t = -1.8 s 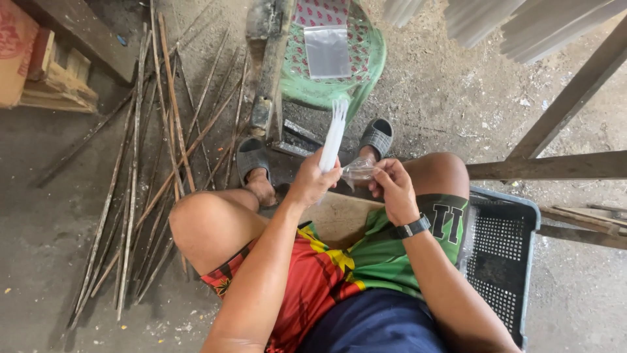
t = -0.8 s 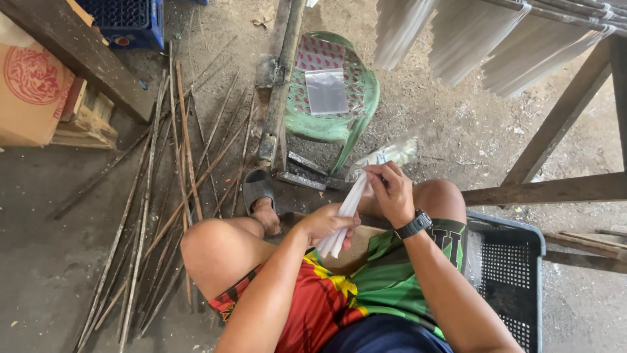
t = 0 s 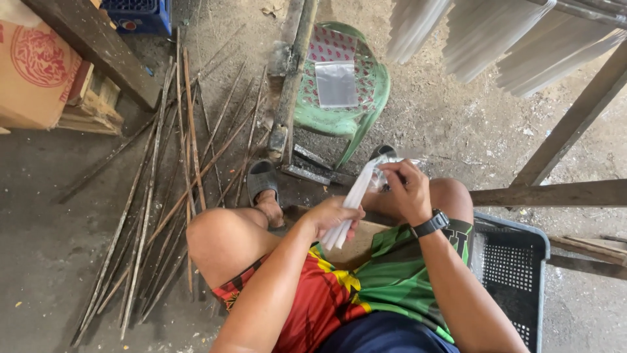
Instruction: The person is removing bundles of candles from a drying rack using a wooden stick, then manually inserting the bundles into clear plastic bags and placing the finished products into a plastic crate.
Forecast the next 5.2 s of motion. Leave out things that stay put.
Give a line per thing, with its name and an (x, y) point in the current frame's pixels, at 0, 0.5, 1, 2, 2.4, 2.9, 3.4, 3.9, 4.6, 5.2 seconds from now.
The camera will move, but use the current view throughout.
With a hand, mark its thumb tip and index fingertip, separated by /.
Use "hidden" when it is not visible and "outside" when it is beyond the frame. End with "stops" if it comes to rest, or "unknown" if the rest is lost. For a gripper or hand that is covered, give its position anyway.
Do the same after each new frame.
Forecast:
bundle of white candles: (351, 204) (340, 201) (347, 195) (423, 232) (472, 242) (496, 260) (513, 283) (520, 296) (464, 273) hidden
clear plastic bag: (384, 175) (351, 185) (349, 192) (415, 233) (467, 242) (493, 260) (512, 283) (517, 299) (460, 272) hidden
left hand: (361, 219)/(361, 216) (358, 214)/(356, 203) (351, 178)/(334, 179) (412, 244)/(412, 218) (452, 265)/(439, 237) (467, 274)/(454, 270) (482, 297)/(473, 291) (497, 317)/(477, 289) (503, 307)/(476, 293) (494, 298)/(479, 294)
right hand: (385, 173)/(378, 171) (356, 182)/(350, 179) (359, 183)/(352, 181) (433, 241)/(412, 230) (482, 250)/(474, 238) (524, 274)/(510, 255) (551, 293)/(528, 268) (539, 297)/(515, 274) (475, 278)/(468, 281) (469, 279)/(466, 274)

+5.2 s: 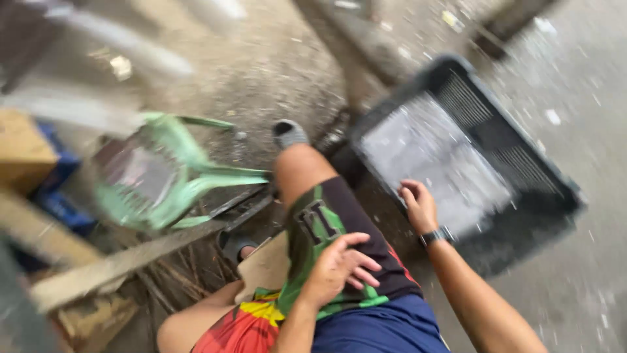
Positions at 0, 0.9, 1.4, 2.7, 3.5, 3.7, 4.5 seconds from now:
long wooden stick: hidden (180, 11) (223, 111) (177, 116) (211, 131) stops
bundle of white candles: hidden (46, 135) (161, 255) outside (222, 261) (199, 256) hidden
bundle of white candles: hidden (124, 74) (242, 186) hidden (219, 170) stops
bundle of white candles: hidden outside (337, 77) (304, 74) (308, 94) stops
left hand: (359, 251)/(368, 239) (291, 264)/(299, 261) (83, 293)/(78, 247) outside (227, 258)/(232, 258) (198, 254)/(213, 237) (165, 261)/(187, 255)
right hand: (403, 188)/(402, 182) (107, 62)/(100, 42) (179, 171)/(191, 136) (110, 192)/(108, 176) (199, 229)/(202, 225) (169, 221)/(175, 234) (204, 109)/(211, 111)

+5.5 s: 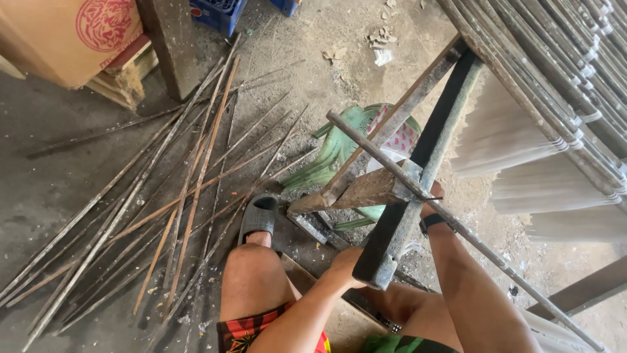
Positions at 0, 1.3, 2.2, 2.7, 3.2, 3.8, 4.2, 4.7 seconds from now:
bundle of white candles: hidden (388, 262) (371, 245) outside outside outside outside outside
clear plastic bag: hidden (421, 161) (428, 308) outside outside outside outside outside
left hand: (380, 274)/(369, 265) (379, 279)/(369, 269) (366, 270)/(357, 260) outside outside outside outside outside
right hand: (403, 182)/(404, 182) (455, 140)/(452, 132) (453, 325)/(450, 319) outside outside outside outside outside

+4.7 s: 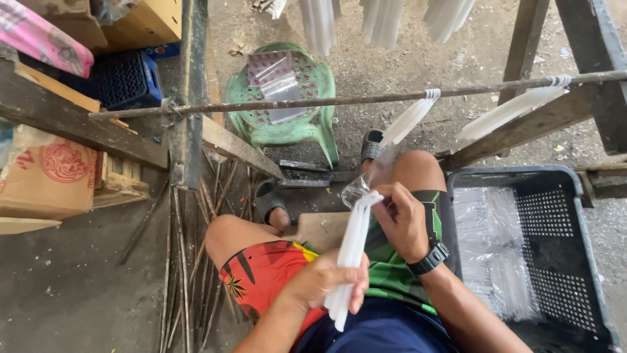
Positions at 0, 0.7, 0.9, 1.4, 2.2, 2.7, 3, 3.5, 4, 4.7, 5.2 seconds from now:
bundle of white candles: (352, 257) (346, 215) (339, 215) (339, 214) (343, 186) (395, 205) (405, 213) (409, 223) (414, 222) (495, 219) (521, 258)
clear plastic bag: (364, 183) (354, 186) (340, 199) (334, 197) (337, 193) (387, 206) (398, 213) (403, 221) (409, 221) (492, 217) (517, 257)
left hand: (365, 276)/(364, 274) (333, 206)/(344, 215) (319, 211)/(326, 224) (321, 205)/(339, 204) (328, 219)/(319, 206) (358, 249)/(353, 238) (381, 261)/(372, 249) (387, 272)/(376, 261) (390, 269)/(376, 241) (459, 236)/(450, 203) (453, 240)/(451, 208)
right hand: (375, 200)/(374, 197) (346, 205)/(342, 203) (338, 209)/(335, 208) (352, 216)/(346, 211) (370, 224)/(359, 224) (412, 200)/(395, 183) (418, 207)/(408, 188) (420, 212)/(417, 198) (428, 214)/(423, 198) (516, 224)/(507, 207) (528, 256)/(530, 254)

